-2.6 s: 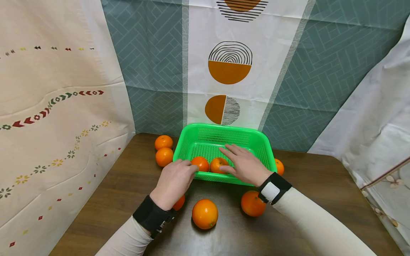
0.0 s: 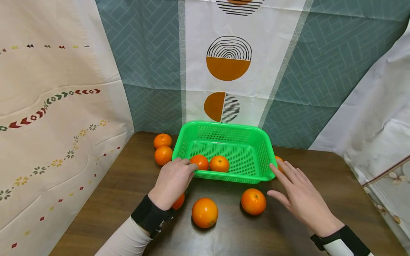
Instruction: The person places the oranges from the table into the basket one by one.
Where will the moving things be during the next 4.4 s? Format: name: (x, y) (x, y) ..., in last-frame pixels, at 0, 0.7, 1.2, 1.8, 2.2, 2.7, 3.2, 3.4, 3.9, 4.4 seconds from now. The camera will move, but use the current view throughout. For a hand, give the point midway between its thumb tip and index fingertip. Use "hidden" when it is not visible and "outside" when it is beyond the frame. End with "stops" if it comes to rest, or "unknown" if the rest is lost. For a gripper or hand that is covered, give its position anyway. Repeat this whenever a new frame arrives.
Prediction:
right hand: (268, 180) (277, 178) (280, 171) (278, 167) (277, 167) (275, 166) (272, 164) stops

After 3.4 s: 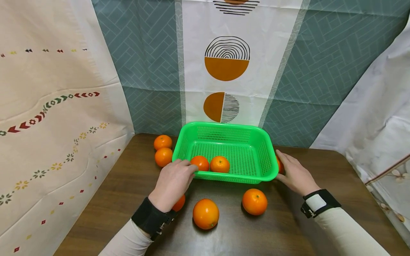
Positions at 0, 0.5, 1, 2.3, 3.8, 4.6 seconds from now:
orange: (279, 165) (279, 165) hidden hidden (293, 167) (294, 165)
right hand: (272, 163) (271, 163) (270, 163) (270, 163) (290, 166) (291, 165)

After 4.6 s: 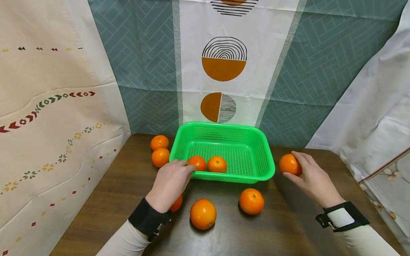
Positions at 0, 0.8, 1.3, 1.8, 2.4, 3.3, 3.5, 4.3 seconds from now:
orange: (290, 165) (284, 160) (279, 156) (269, 155) (255, 154) (244, 157) (242, 158) (238, 165)
right hand: (287, 164) (281, 159) (276, 156) (266, 154) (252, 154) (240, 157) (238, 158) (231, 166)

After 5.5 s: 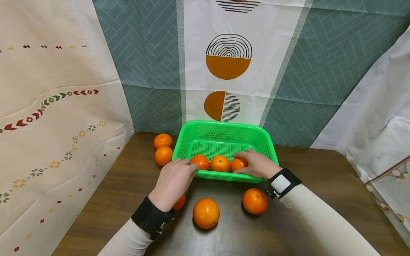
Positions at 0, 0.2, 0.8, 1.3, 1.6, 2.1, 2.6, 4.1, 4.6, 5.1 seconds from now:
right hand: (232, 165) (233, 165) (233, 164) (234, 158) (236, 159) (241, 163) (244, 168) (248, 199) (246, 202) (246, 205)

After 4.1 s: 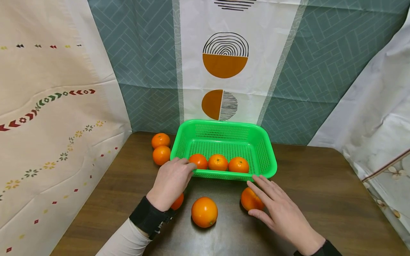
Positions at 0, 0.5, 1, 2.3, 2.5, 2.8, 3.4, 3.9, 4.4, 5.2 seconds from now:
right hand: (246, 197) (244, 200) (244, 203) (244, 203) (244, 203) (244, 203) (245, 202) (245, 203) stops

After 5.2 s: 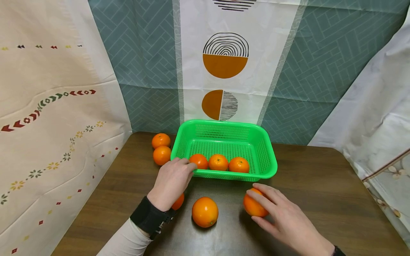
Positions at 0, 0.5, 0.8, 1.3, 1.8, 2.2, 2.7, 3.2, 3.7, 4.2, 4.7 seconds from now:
orange: (257, 203) (264, 187) (266, 178) (266, 169) (264, 159) (260, 157) (258, 158) (257, 160) (255, 163) (253, 165) (253, 166)
right hand: (246, 205) (255, 189) (257, 180) (257, 171) (256, 161) (253, 158) (251, 160) (250, 162) (247, 165) (246, 167) (245, 168)

